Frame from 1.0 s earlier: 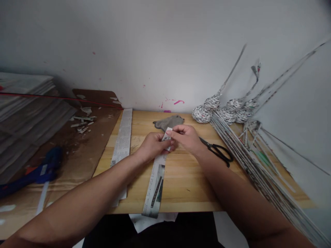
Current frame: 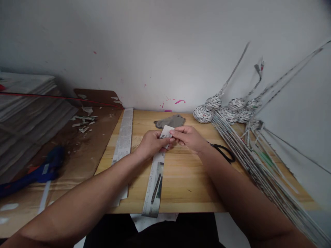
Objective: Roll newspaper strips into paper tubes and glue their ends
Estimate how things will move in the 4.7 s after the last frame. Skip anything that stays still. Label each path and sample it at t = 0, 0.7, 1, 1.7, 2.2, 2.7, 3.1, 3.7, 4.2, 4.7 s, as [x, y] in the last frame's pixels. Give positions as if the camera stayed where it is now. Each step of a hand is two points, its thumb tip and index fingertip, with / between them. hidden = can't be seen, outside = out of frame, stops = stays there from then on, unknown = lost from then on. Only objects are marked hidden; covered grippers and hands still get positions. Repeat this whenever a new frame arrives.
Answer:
left hand: [177, 139]/[173, 141] [177, 144]/[175, 144] [178, 142]/[176, 146] [176, 139]/[175, 144] [178, 142]/[177, 147] [178, 141]/[179, 148] [180, 143]/[182, 150] [181, 145]/[182, 148] [181, 145]/[182, 149] [180, 142]/[182, 148]

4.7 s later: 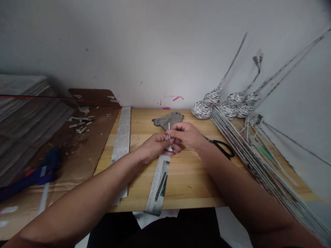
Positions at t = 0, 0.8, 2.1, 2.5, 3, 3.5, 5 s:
left hand: [178, 139]/[181, 145] [179, 136]/[181, 144] [180, 142]/[181, 148] [181, 142]/[182, 148] [181, 144]/[183, 150] [181, 144]/[183, 150] [184, 147]/[185, 153]

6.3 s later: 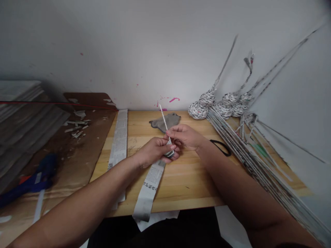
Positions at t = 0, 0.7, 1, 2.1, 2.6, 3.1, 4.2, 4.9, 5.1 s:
right hand: [166, 132]/[166, 138] [166, 132]/[167, 137] [172, 119]/[168, 128] [165, 131]/[166, 137] [166, 129]/[168, 134] [166, 132]/[166, 137] [167, 130]/[173, 134] [169, 126]/[172, 133] [167, 130]/[167, 135]

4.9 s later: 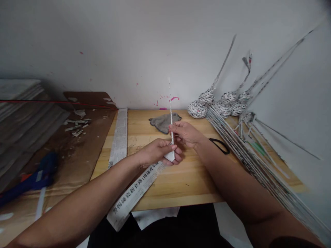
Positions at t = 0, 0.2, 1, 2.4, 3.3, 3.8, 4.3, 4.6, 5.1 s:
newspaper strip: [154, 171] [155, 170] [154, 170] [154, 169] [155, 170] [160, 156] [163, 153] [164, 152] [167, 153]
left hand: [178, 145]/[181, 153] [178, 145]/[182, 153] [178, 145]/[180, 152] [178, 143]/[179, 152] [178, 146]/[182, 151] [161, 125]/[168, 124] [164, 126]/[167, 124] [165, 128]/[163, 127] [164, 129]/[162, 128]
right hand: [169, 125]/[172, 132] [167, 128]/[167, 134] [169, 126]/[165, 132] [169, 122]/[164, 130] [167, 121]/[168, 129] [166, 124]/[168, 125] [162, 130]/[164, 133] [162, 131]/[163, 133] [162, 131]/[165, 131]

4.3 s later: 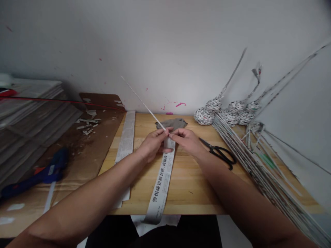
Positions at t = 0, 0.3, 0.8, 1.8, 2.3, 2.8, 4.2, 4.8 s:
left hand: [170, 131]/[173, 129] [172, 133]/[169, 132] [170, 134]/[169, 132] [168, 134]/[167, 129] [166, 133]/[166, 128] [166, 132]/[166, 133] stops
right hand: [169, 134]/[170, 138] [169, 135]/[169, 137] [169, 136]/[171, 136] [167, 137]/[166, 134] [168, 136]/[166, 133] [169, 136]/[166, 132] [169, 137]/[163, 132] [169, 138]/[162, 132]

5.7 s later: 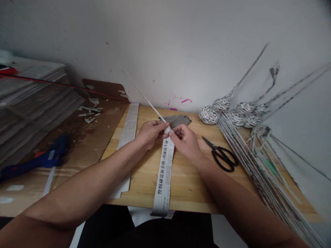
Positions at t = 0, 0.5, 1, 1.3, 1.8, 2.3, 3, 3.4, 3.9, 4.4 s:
left hand: [171, 124]/[167, 126] [171, 123]/[166, 126] [173, 125]/[168, 128] [172, 125]/[168, 128] [175, 127]/[168, 130] [171, 125]/[166, 127] [181, 138]/[181, 137] [184, 141]/[181, 140] [179, 132]/[176, 133] [173, 127]/[172, 128]
right hand: [170, 133]/[173, 133] [172, 132]/[174, 133] [170, 130]/[171, 132] [170, 132]/[170, 134] [170, 131]/[172, 135] [168, 134]/[171, 138] [176, 130]/[169, 130] [178, 130]/[174, 134] [179, 124]/[176, 128] [174, 132]/[174, 131]

